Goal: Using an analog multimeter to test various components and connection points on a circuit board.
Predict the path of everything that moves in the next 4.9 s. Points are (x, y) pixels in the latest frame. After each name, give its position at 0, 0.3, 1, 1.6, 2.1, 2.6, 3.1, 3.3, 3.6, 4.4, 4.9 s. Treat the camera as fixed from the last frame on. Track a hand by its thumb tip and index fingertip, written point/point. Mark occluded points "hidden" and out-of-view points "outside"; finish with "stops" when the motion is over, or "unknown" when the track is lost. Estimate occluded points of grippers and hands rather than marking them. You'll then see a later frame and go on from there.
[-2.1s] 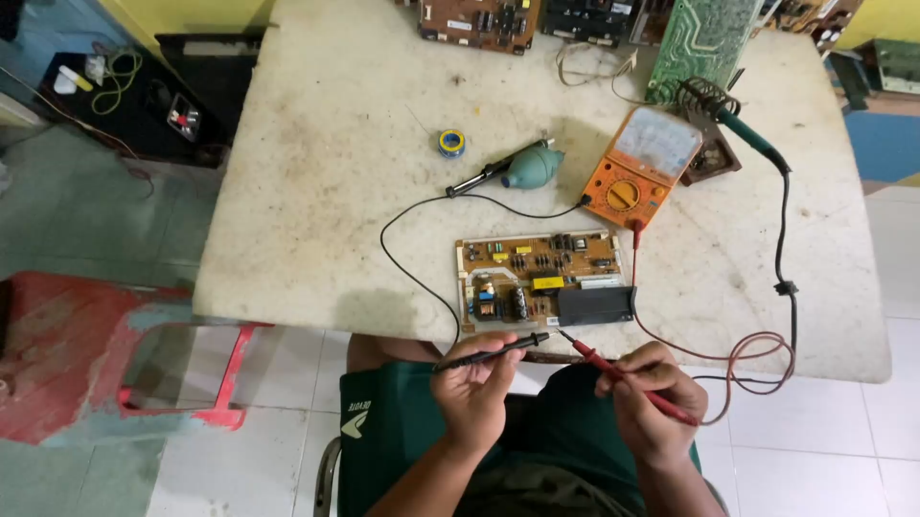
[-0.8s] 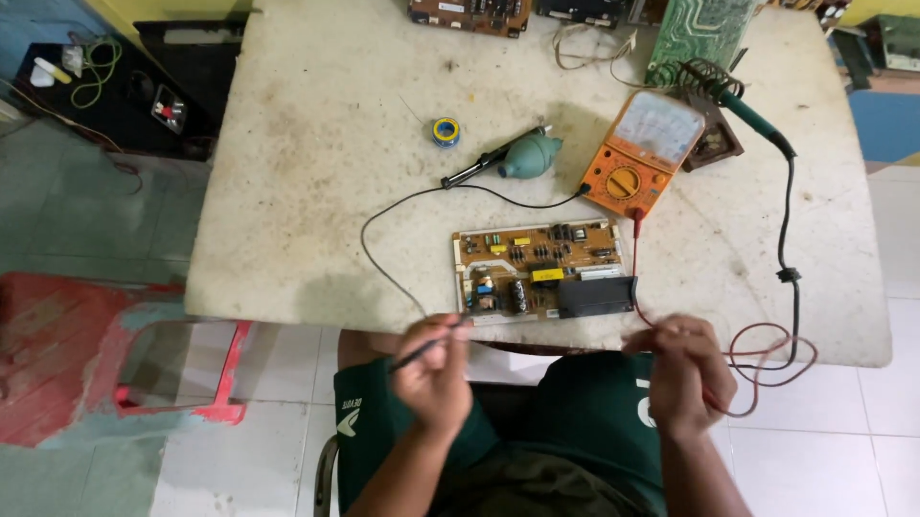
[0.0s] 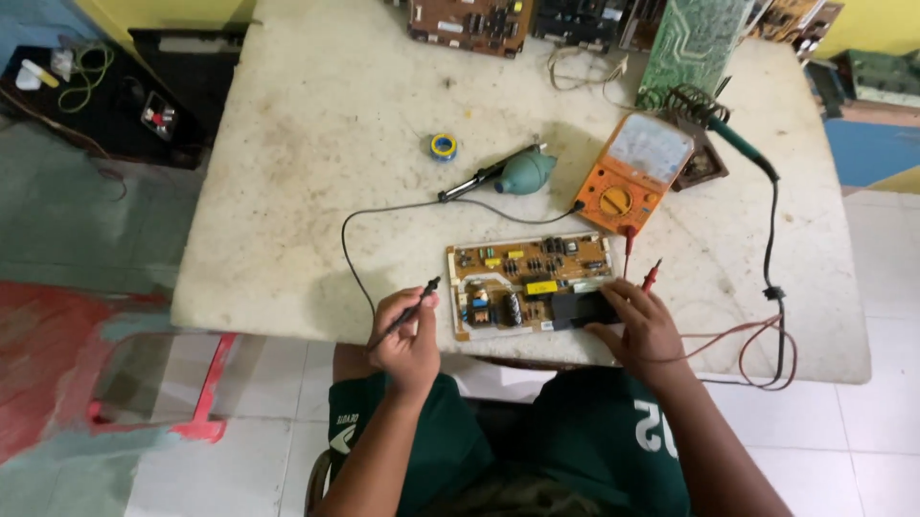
black multimeter probe: (407, 312) (426, 300) (447, 292) (477, 291) (476, 308) (469, 301) (477, 293) (470, 292) (490, 269) (470, 266) (469, 267)
red multimeter probe: (647, 284) (647, 282) (653, 279) (650, 278) (646, 271) (650, 275) (650, 309) (644, 307) (629, 288) (611, 298) (609, 299)
left hand: (429, 297)/(419, 299) (449, 287)/(438, 288) (476, 279)/(466, 275) (495, 277)/(493, 280) (490, 297)/(489, 301) (493, 280)/(491, 281) (496, 276)/(499, 280) (493, 273)/(494, 274) (510, 272)/(505, 265) (490, 263)/(481, 260) (486, 263)/(479, 261)
right hand: (586, 326)/(601, 291) (579, 326)/(597, 291) (591, 318)/(602, 293) (587, 312)/(600, 286) (575, 317)/(599, 288) (574, 319)/(598, 286) (719, 330)/(660, 301) (715, 319)/(649, 300) (599, 281)/(611, 281) (595, 290)/(604, 296) (592, 292)/(599, 298)

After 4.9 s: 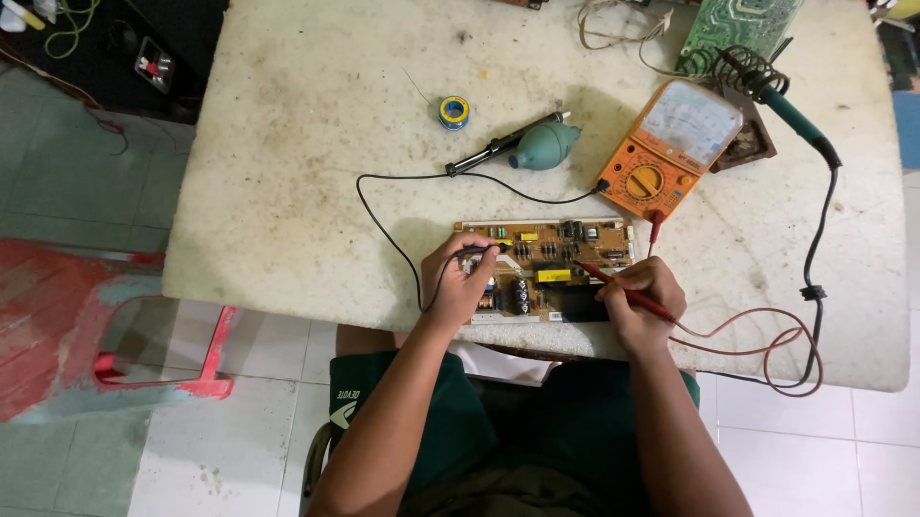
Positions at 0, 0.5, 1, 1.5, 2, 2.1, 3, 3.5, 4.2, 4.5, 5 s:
left hand: (495, 247)/(487, 245) (498, 246)/(493, 243) (498, 247)/(500, 239) (499, 249)/(500, 242) (499, 249)/(500, 242) (498, 249)/(500, 242) (498, 253)/(495, 252) (502, 254)/(499, 250) stops

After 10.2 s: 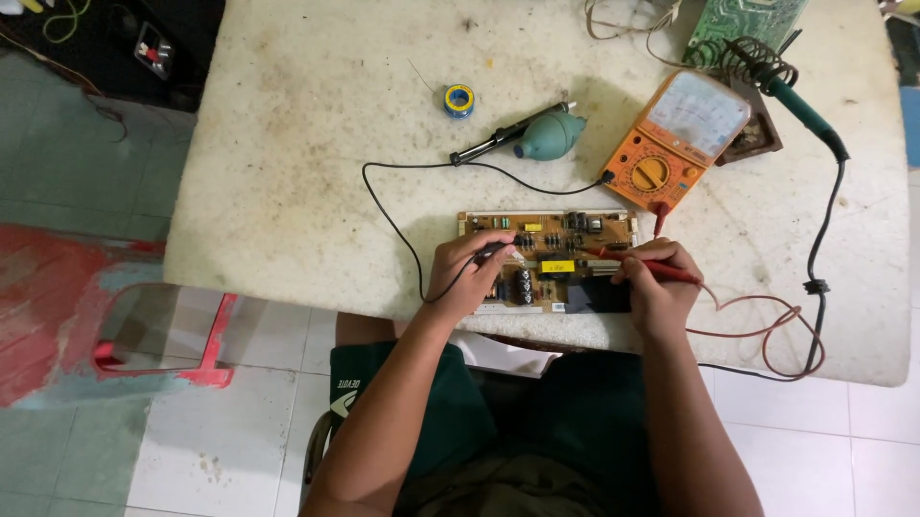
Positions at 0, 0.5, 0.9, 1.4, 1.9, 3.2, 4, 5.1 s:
black multimeter probe: (490, 248) (491, 250) (490, 249) (491, 249) (490, 249) (490, 249) (489, 249) (457, 239)
red multimeter probe: (647, 266) (631, 267) (632, 267) (630, 268) (630, 270) (628, 276) (624, 279) (621, 279)
left hand: (510, 243)/(511, 236) (509, 242)/(513, 235) (510, 242)/(513, 235) (509, 242)/(512, 237) (509, 242)/(512, 236) (510, 242)/(513, 236) (509, 243)/(512, 236) (474, 234)/(473, 233)
right hand: (624, 259)/(634, 259) (608, 261)/(618, 260) (608, 259)/(619, 261) (609, 262)/(618, 263) (610, 262)/(619, 262) (613, 267)/(623, 271) (608, 271)/(616, 273) (606, 270)/(613, 272)

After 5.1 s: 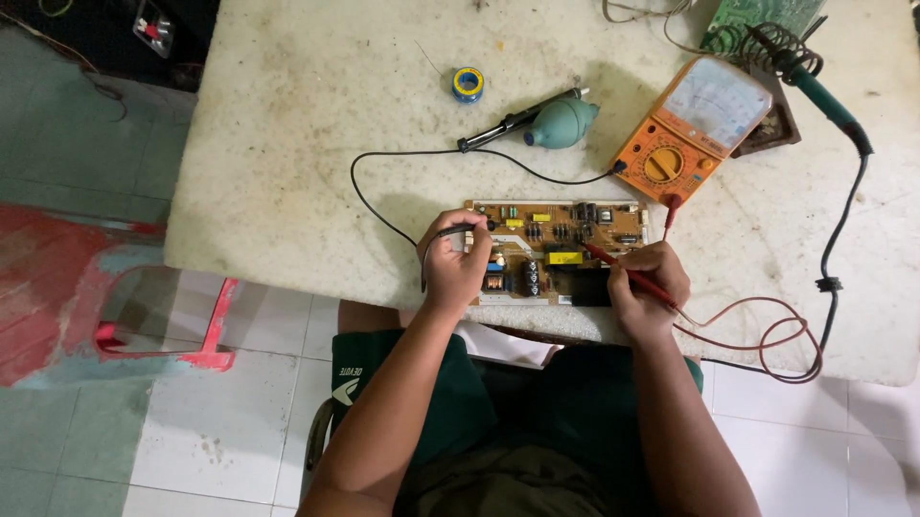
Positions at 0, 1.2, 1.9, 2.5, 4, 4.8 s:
red multimeter probe: (630, 273) (617, 259) (608, 249) (614, 246) (581, 365) (570, 362)
left hand: (482, 224)/(481, 223) (483, 216)/(483, 218) (486, 216)/(484, 217) (485, 217)/(485, 217) (495, 243)/(496, 237) (506, 244)/(501, 240)
right hand: (614, 263)/(622, 266) (597, 249)/(610, 250) (588, 245)/(599, 244) (591, 242)/(602, 241) (572, 364)/(573, 364) (559, 352)/(565, 364)

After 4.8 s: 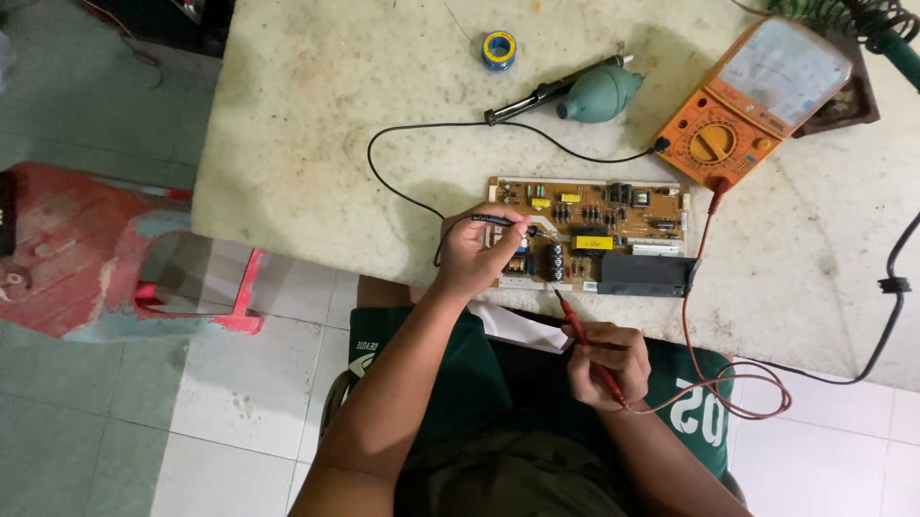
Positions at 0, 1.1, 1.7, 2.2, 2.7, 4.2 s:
black multimeter probe: (499, 221) (516, 207) (529, 199) (532, 199) (533, 201) (506, 192)
red multimeter probe: (591, 352) (594, 347) (591, 347) (592, 348) (594, 348) (752, 290)
left hand: (530, 225)/(525, 220) (530, 210)/(529, 194) (543, 203)/(523, 152) (545, 203)/(530, 155) (545, 203)/(527, 156) (528, 196)/(518, 190)
right hand: (579, 341)/(585, 353) (580, 336)/(586, 348) (578, 338)/(586, 347) (577, 338)/(583, 349) (581, 339)/(587, 350) (739, 282)/(754, 286)

